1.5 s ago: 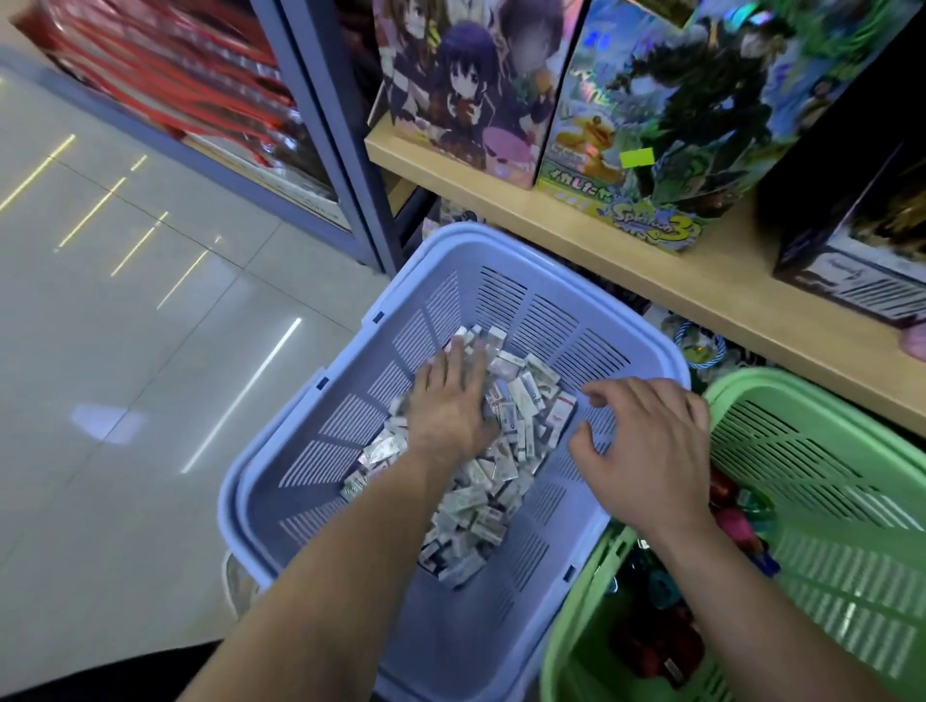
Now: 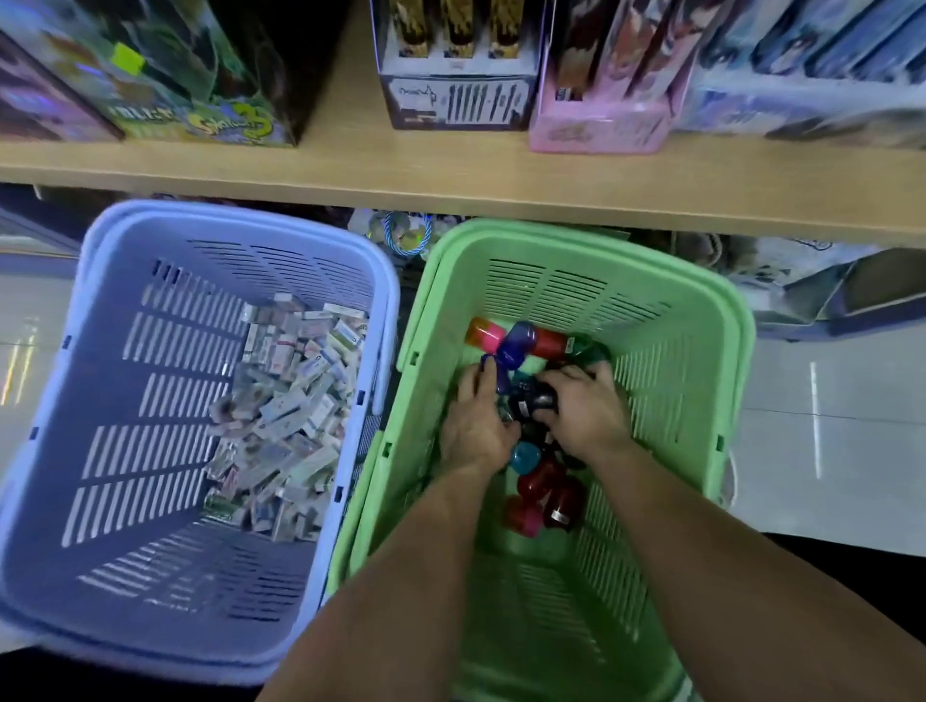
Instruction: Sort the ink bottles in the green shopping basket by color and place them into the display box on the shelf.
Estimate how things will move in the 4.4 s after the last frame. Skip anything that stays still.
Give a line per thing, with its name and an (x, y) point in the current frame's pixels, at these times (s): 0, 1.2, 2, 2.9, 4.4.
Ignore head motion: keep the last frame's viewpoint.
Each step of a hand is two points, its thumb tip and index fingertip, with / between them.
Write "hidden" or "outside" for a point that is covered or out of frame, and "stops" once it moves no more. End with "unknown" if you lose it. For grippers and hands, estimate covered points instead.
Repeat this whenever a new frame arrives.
black translucent bottle: (538, 395) (561, 343) (588, 373) (575, 379) hidden
blue-purple translucent bottle: hidden hidden (550, 371) (532, 376) hidden
left hand: (518, 426)/(497, 354) (535, 359)/(529, 341) (560, 388)/(551, 346) (547, 399)/(535, 364) unknown
right hand: (535, 408)/(538, 372) (563, 344)/(568, 329) (584, 380)/(598, 355) (573, 383)/(582, 362) unknown

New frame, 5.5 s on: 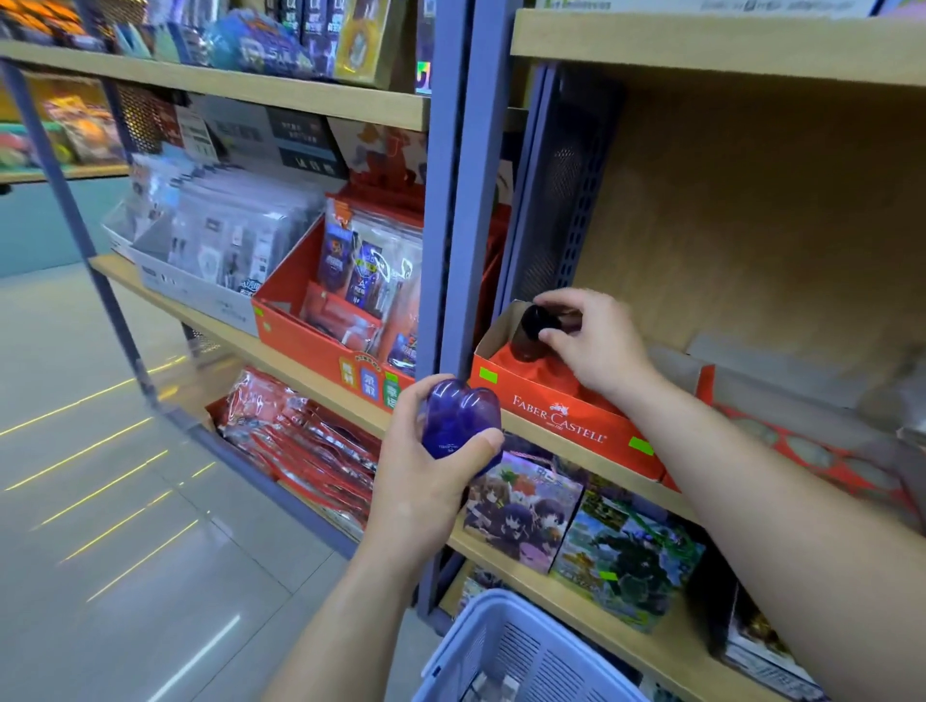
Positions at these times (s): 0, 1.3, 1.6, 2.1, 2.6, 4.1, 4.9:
blue-purple translucent bottle: (475, 420) (589, 445) (611, 461) (587, 344) (571, 346) hidden (595, 358)
blue-purple translucent bottle: (446, 417) (495, 413) (512, 416) (498, 404) (491, 404) (561, 362) (578, 367)
left hand: (502, 434)/(458, 374) (546, 434)/(510, 376) (548, 440)/(533, 379) (513, 425)/(491, 399) (492, 415)/(476, 381) (535, 446)/(524, 409) outside
right hand: (541, 334)/(531, 301) (598, 463)/(588, 403) (594, 469)/(597, 416) (580, 343)/(604, 331) (569, 340)/(570, 314) (563, 363)/(558, 330) outside

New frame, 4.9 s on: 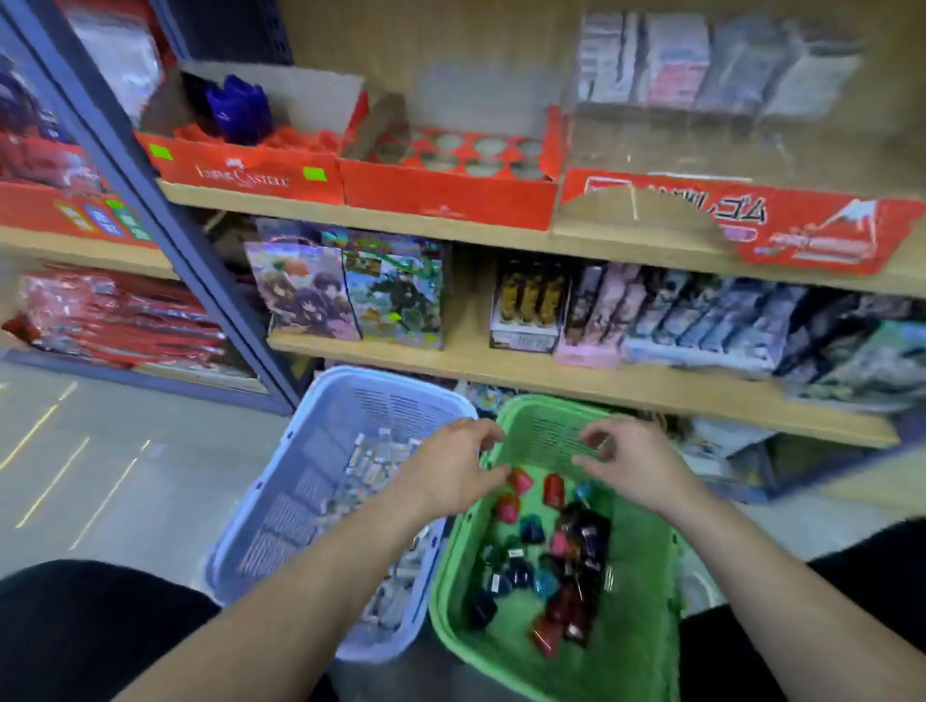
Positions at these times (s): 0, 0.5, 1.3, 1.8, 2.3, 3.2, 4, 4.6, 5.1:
red translucent bottle: (554, 491) (560, 490) (581, 501) (579, 521) (577, 541) (628, 460) (617, 470) (592, 419) (501, 344)
orange bottle with pink cap: (506, 507) (506, 507) (506, 507) (517, 513) (543, 532) (555, 483) (581, 512) (513, 471) (431, 391)
orange bottle with pink cap: (561, 544) (561, 544) (561, 544) (553, 549) (563, 524) (591, 449) (577, 462) (512, 423) (408, 339)
teal bottle with navy cap: (531, 528) (538, 529) (531, 534) (533, 537) (535, 539) (532, 468) (555, 492) (480, 456) (371, 389)
left hand: (507, 468)/(500, 443) (546, 547)/(526, 511) (540, 549)/(534, 522) (541, 546)/(522, 503) (553, 543)/(543, 508) (567, 487)/(562, 459) (598, 477)/(574, 460) (523, 442)/(512, 419) (420, 361)/(415, 334)
right hand: (572, 463)/(578, 445) (563, 501)/(563, 486) (566, 508)/(573, 495) (546, 564)/(555, 538) (555, 529)/(567, 528) (582, 465)/(587, 434) (579, 493)/(581, 434) (583, 440)/(580, 397) (511, 363)/(513, 310)

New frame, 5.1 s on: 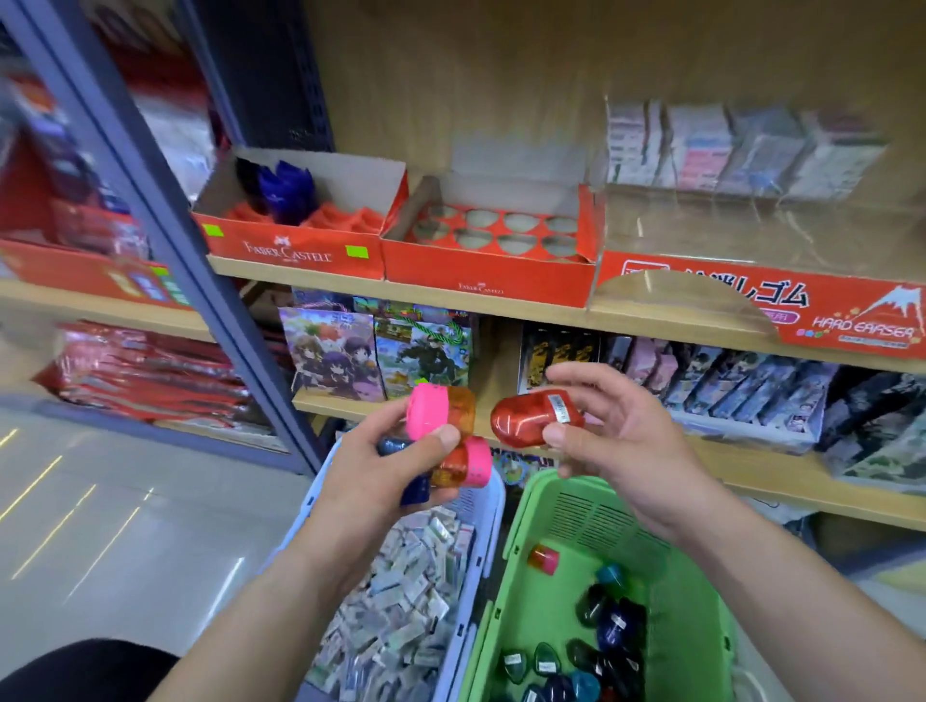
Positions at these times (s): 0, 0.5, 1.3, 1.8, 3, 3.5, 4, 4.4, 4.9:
red translucent bottle: (535, 417) (409, 241) (337, 186) (328, 188) stops
orange bottle with pink cap: (462, 463) (329, 306) (266, 302) (271, 304) (439, 172) (440, 187) (430, 189) stops
orange bottle with pink cap: (440, 411) (275, 250) (218, 257) (224, 258) (350, 265) (343, 259) (350, 254) (376, 247) (393, 247)
teal bottle with navy cap: (405, 469) (260, 326) (214, 320) (220, 322) (316, 300) (309, 292) (312, 289) (332, 287) (346, 288)
left hand: (453, 437)/(445, 404) (296, 270)/(307, 259) (244, 271)/(247, 261) (245, 269)/(249, 259) (372, 291)/(341, 264) (367, 289)/(336, 251) (378, 279)/(351, 229) (400, 274)/(376, 215) (407, 285)/(386, 232)
right hand: (547, 438)/(547, 382) (429, 197)/(414, 235) (309, 185)/(329, 155) (315, 176)/(295, 166) (440, 191)/(436, 152) (427, 198)/(428, 176) (459, 182)/(448, 170) (390, 262)/(370, 221) (398, 256)/(396, 220)

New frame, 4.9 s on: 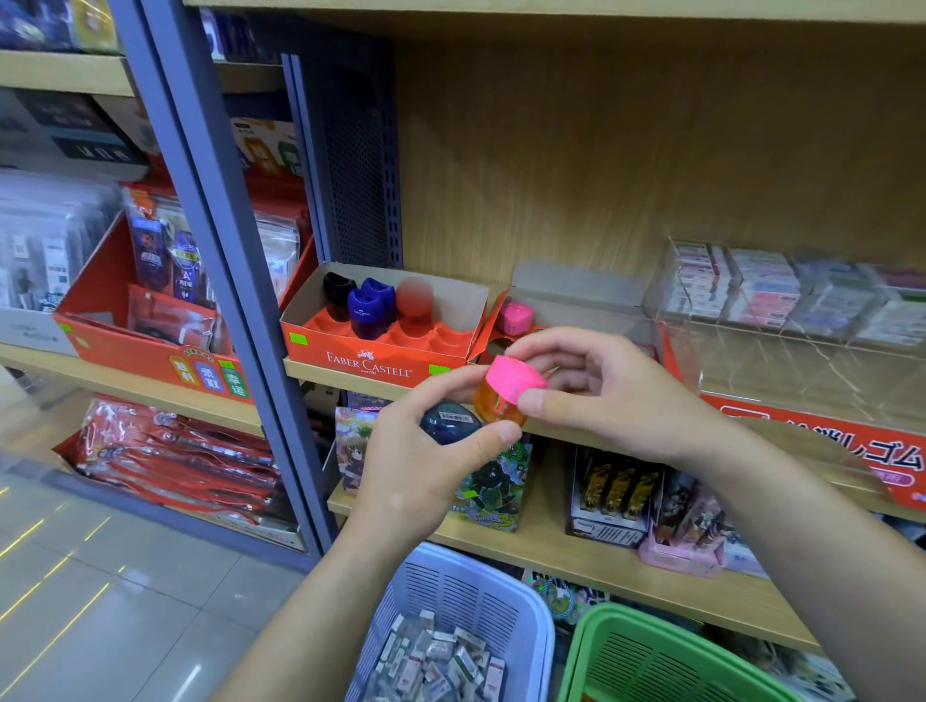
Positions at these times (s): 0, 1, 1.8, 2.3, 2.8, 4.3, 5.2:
orange bottle with pink cap: (508, 389) (556, 325) stops
teal bottle with navy cap: (451, 424) (447, 412) (514, 399) (553, 393) (561, 395) (498, 332) (498, 332)
left hand: (517, 428)/(495, 370) (482, 430)/(450, 363) (536, 431)/(504, 374) (553, 419)/(542, 362) (545, 409)/(532, 360) (623, 696)/(602, 640) outside
right hand: (514, 400)/(507, 360) (549, 340)/(550, 309) (544, 400)/(534, 365) (583, 429)/(579, 363) (570, 406)/(562, 357) outside/(700, 666) outside

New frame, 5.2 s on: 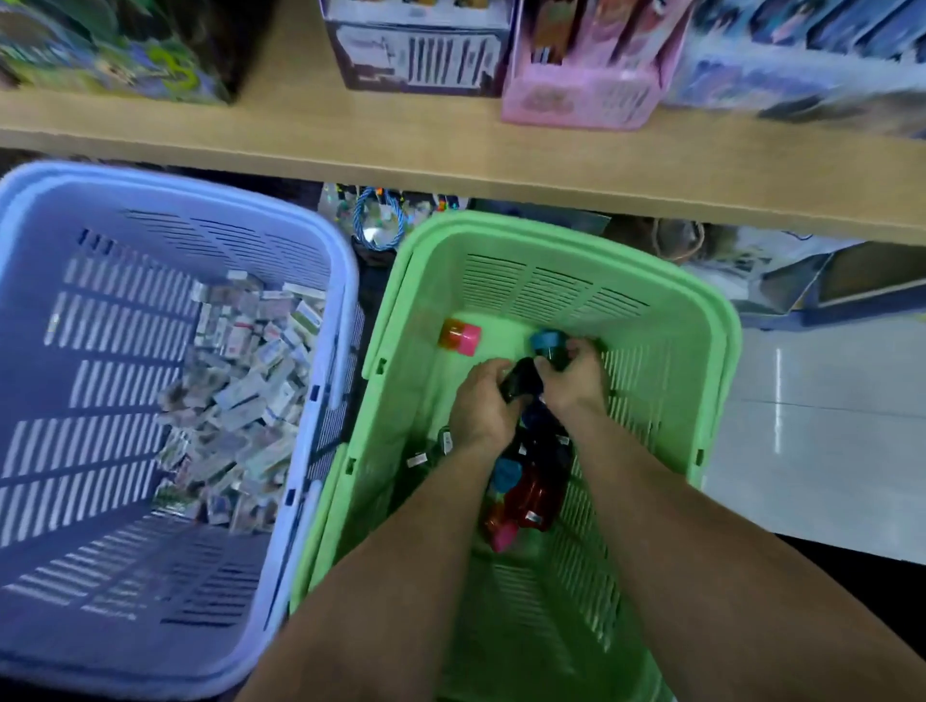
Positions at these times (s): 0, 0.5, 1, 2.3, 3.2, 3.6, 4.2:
orange bottle with pink cap: (460, 337) (460, 337) (461, 340) (666, 373) (442, 480) (346, 412) hidden
green bottle with turquoise cap: (550, 344) (506, 339) (485, 342) (794, 383) (579, 491) (600, 414) (387, 349)
black translucent bottle: (521, 379) (451, 407) (457, 441) (334, 356) (207, 575) outside hidden
green bottle with turquoise cap: (421, 462) hidden hidden (476, 377) hidden hidden hidden
left hand: (527, 395)/(507, 364) (467, 422)/(446, 391) (473, 464)/(458, 430) (450, 328)/(478, 282) (479, 493)/(422, 410) (382, 408)/(328, 353) unknown
right hand: (537, 358)/(563, 347) (492, 359)/(506, 329) (461, 351)/(473, 333) (644, 428)/(678, 314) (432, 559)/(452, 450) (443, 524)/(520, 421) (407, 297)/(197, 166)

